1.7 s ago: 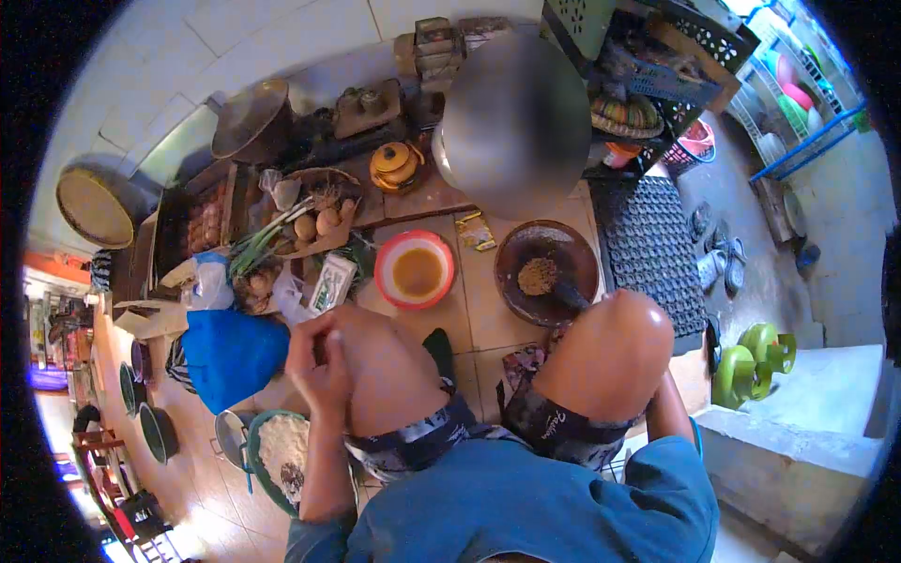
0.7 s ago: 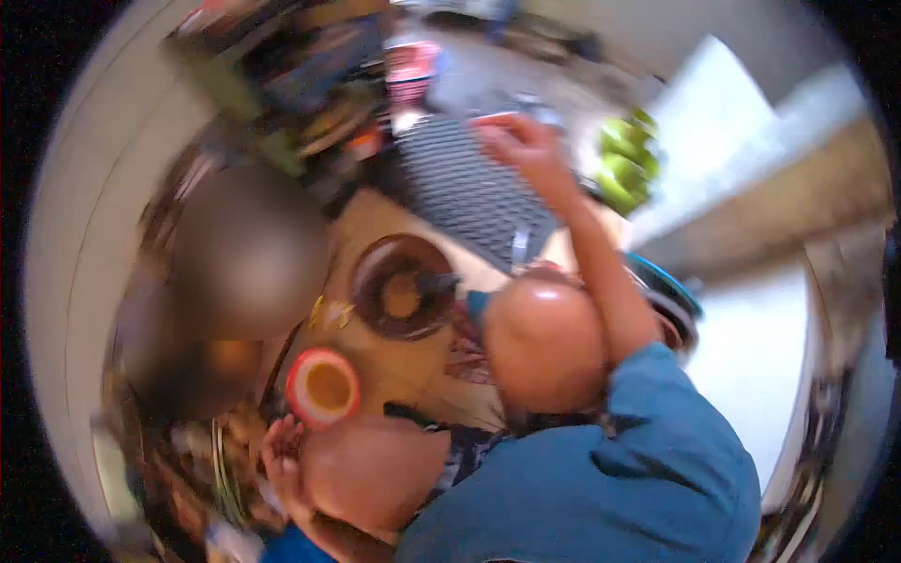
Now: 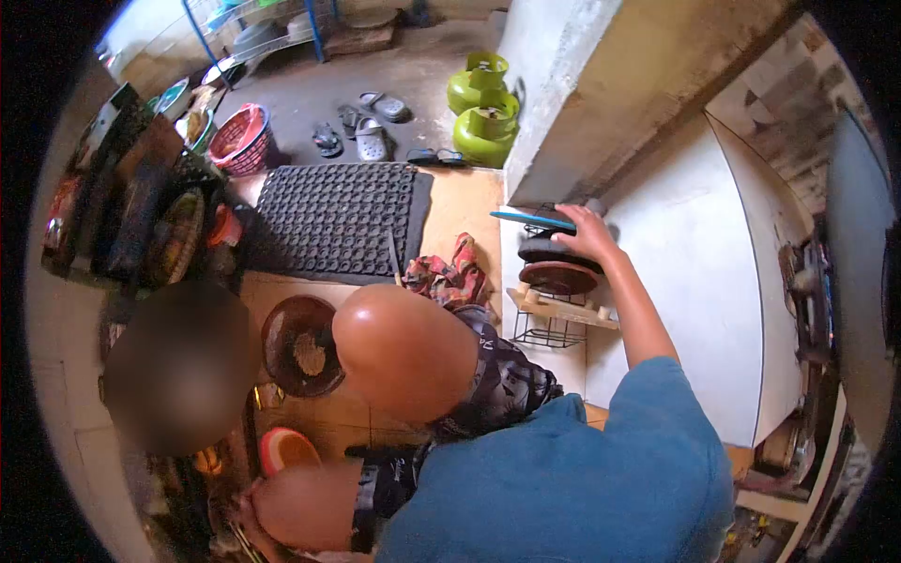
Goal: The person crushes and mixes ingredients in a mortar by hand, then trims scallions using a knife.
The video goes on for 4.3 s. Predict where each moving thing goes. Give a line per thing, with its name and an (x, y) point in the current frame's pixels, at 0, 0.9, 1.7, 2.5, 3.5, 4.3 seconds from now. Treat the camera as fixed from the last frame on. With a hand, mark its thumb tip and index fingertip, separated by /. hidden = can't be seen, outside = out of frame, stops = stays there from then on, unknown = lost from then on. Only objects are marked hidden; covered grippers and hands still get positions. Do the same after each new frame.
teal plastic tray with broken rim: (535, 220) (212, 207) (329, 472) (355, 443) (364, 400) (364, 400)
kitchen knife: (396, 262) hidden (397, 264) (345, 194) (338, 429) (386, 414)
small red bowl: hidden hidden hidden (360, 522) (365, 519) (331, 497)
left hand: (246, 497)/(260, 477) (248, 518)/(225, 485) (345, 514)/(342, 510) (376, 453)/(382, 456) (380, 506)/(383, 496) (357, 493)/(356, 495)
right hand: (563, 232)/(562, 209) (343, 121)/(334, 114) (403, 284)/(403, 284) (347, 213)/(346, 213) (354, 443)/(332, 436) (312, 499)/(304, 499)

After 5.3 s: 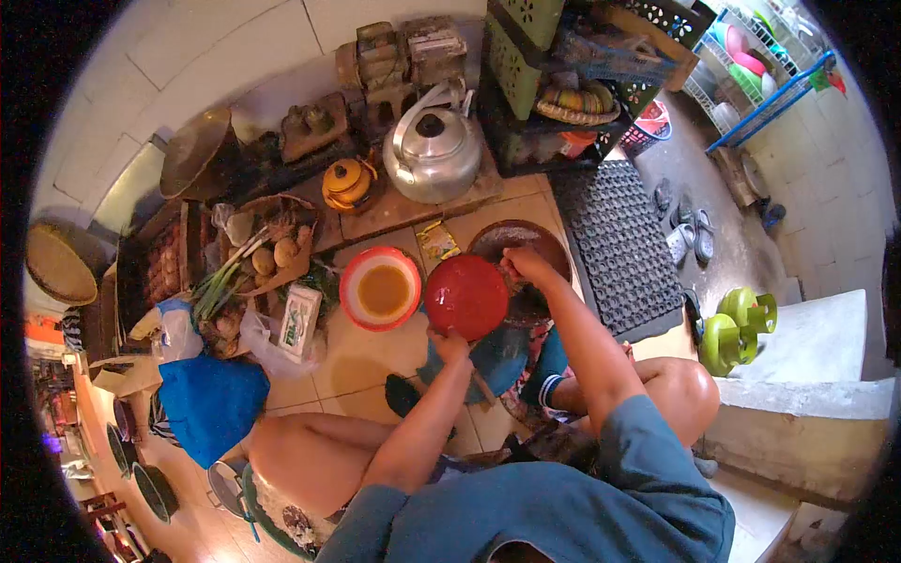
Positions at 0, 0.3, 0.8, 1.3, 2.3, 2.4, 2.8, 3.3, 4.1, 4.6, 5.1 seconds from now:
small red bowl: (466, 297) (440, 315) (378, 351) (358, 368) (351, 358) stops
dark stone pestle: hidden hidden (540, 293) (507, 278) (525, 262) (525, 262) (528, 279) (525, 258) (523, 255) (523, 258) (523, 248)
left hand: (451, 323)/(436, 317) (427, 342)/(410, 336) (385, 377)/(378, 373) (364, 385)/(364, 386) (473, 269)/(466, 264) (476, 256)/(469, 251) (478, 252)/(470, 247) (478, 247)/(470, 237) (476, 249)/(466, 238) (473, 249)/(463, 241) (470, 246)/(461, 233)
right hand: (501, 251)/(503, 264) (511, 276)/(512, 271) (539, 298)/(548, 283) (507, 287)/(511, 265) (513, 274)/(518, 248) (520, 274)/(520, 250) (513, 284)/(519, 262) (516, 259)/(518, 251) (518, 263)/(520, 246) (510, 264)/(516, 247) (515, 255)/(511, 241)

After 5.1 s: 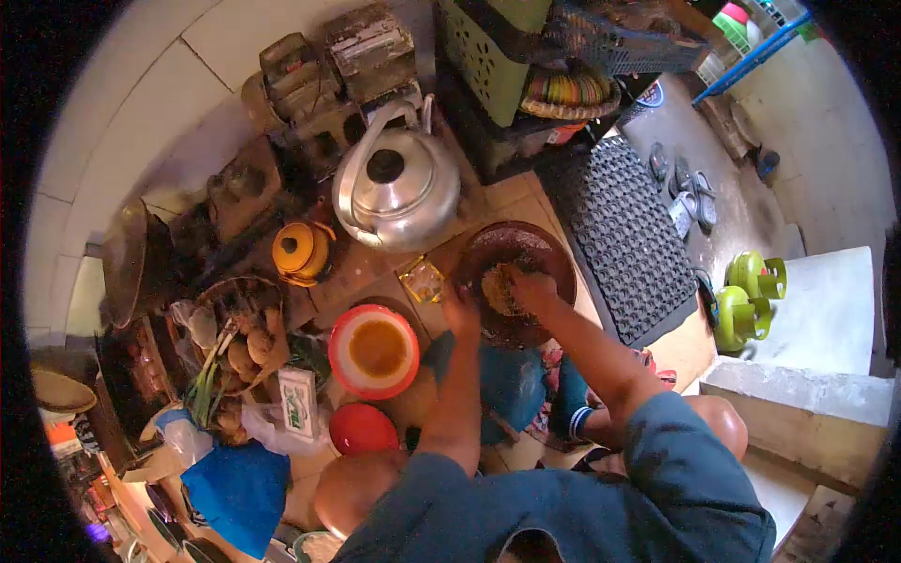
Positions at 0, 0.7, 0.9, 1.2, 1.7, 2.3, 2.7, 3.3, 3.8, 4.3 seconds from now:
dark stone pestle: (524, 273) (520, 284) (513, 299) (512, 290) (509, 296) (510, 256) (514, 298) (521, 284) (515, 296) (506, 261)
left hand: (465, 289)/(451, 274) (465, 288)/(448, 264) (466, 284)/(446, 260) (460, 285)/(445, 266) (486, 320)/(471, 306) (491, 330)/(474, 319) (489, 331)/(475, 316) (492, 329)/(470, 316) stops
right hand: (517, 288)/(509, 270) (508, 297)/(509, 270) (507, 298)/(510, 270) (505, 298)/(506, 272) (500, 308)/(499, 284) (503, 264)/(499, 234) (505, 298)/(505, 273) (513, 292)/(509, 271) (510, 302)/(504, 281) (495, 271)/(495, 245)

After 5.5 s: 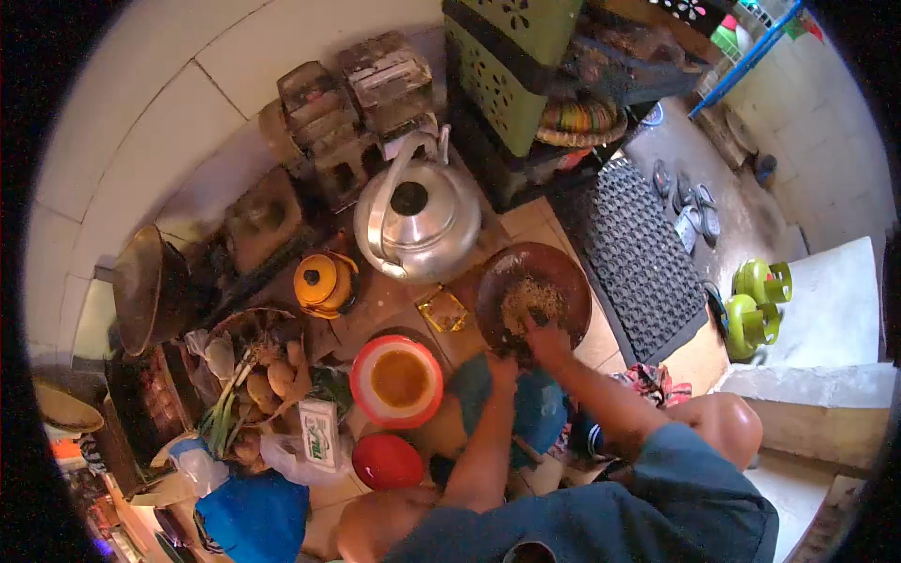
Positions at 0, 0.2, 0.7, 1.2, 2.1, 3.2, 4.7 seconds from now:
dark stone pestle: (536, 320) (532, 309) (528, 320) (545, 301) (526, 286) (524, 275) (526, 282)
right hand: (524, 328)/(523, 305) (524, 298)/(519, 273) (522, 325)/(516, 299) (544, 321)/(539, 300) (517, 298)/(514, 279) (514, 287)/(516, 269) (519, 294)/(513, 275)

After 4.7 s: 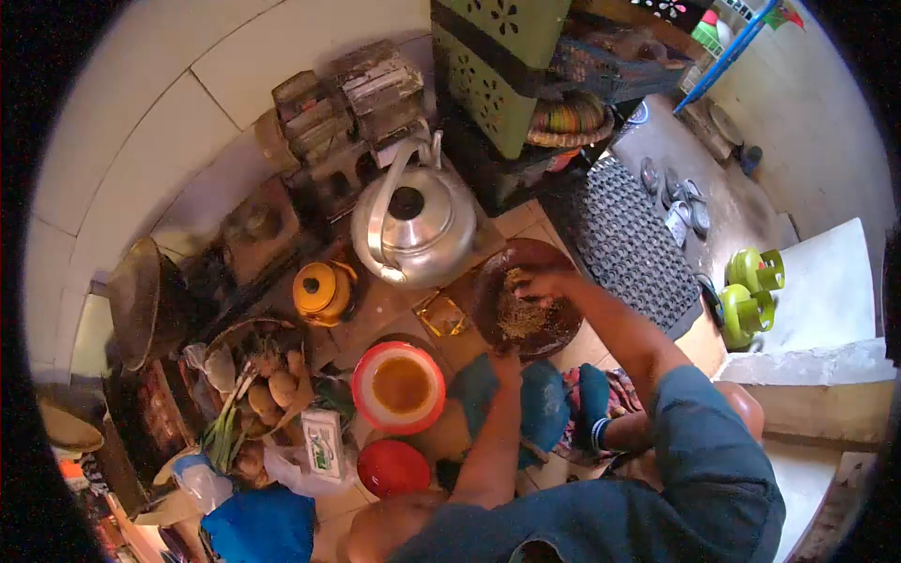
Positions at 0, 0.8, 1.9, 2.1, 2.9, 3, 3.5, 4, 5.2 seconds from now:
dark stone pestle: (522, 283) (521, 282) (533, 296) (532, 330) (530, 316) (528, 300) (527, 282) (554, 326) (531, 269)
left hand: (514, 347)/(500, 336) (514, 347)/(505, 339) (509, 343)/(497, 335) (510, 341)/(499, 332) (479, 299)/(463, 284) (478, 304)/(463, 290) (481, 296)/(465, 282) stops
right hand: (516, 295)/(509, 276) (512, 295)/(512, 280) (526, 310)/(524, 290) (531, 330)/(524, 308) (521, 311)/(515, 287) (521, 323)/(517, 299) (532, 292)/(523, 268) (546, 321)/(534, 299) (527, 291)/(522, 275)

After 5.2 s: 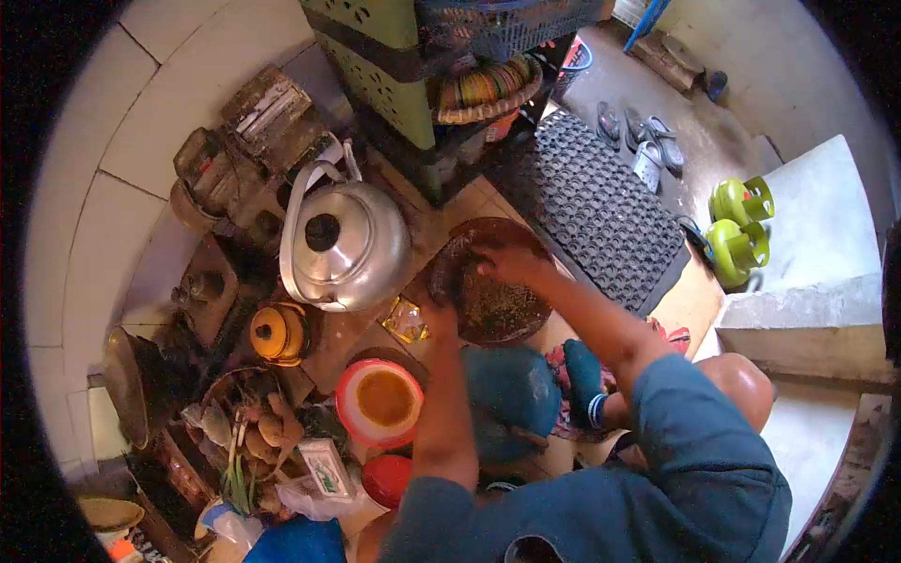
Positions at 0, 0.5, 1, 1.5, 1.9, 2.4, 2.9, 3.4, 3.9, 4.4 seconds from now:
dark stone pestle: (484, 256) (501, 300) (485, 279) (479, 254) (487, 263) (474, 290) (509, 287) (495, 272) (484, 252) (479, 244)
right hand: (484, 282)/(476, 264) (492, 305)/(482, 282) (476, 298)/(473, 271) (474, 260)/(470, 245) (478, 267)/(472, 250) (474, 300)/(470, 273) (498, 303)/(492, 281) (494, 295)/(488, 277) (481, 253)/(467, 232) (483, 266)/(472, 240)

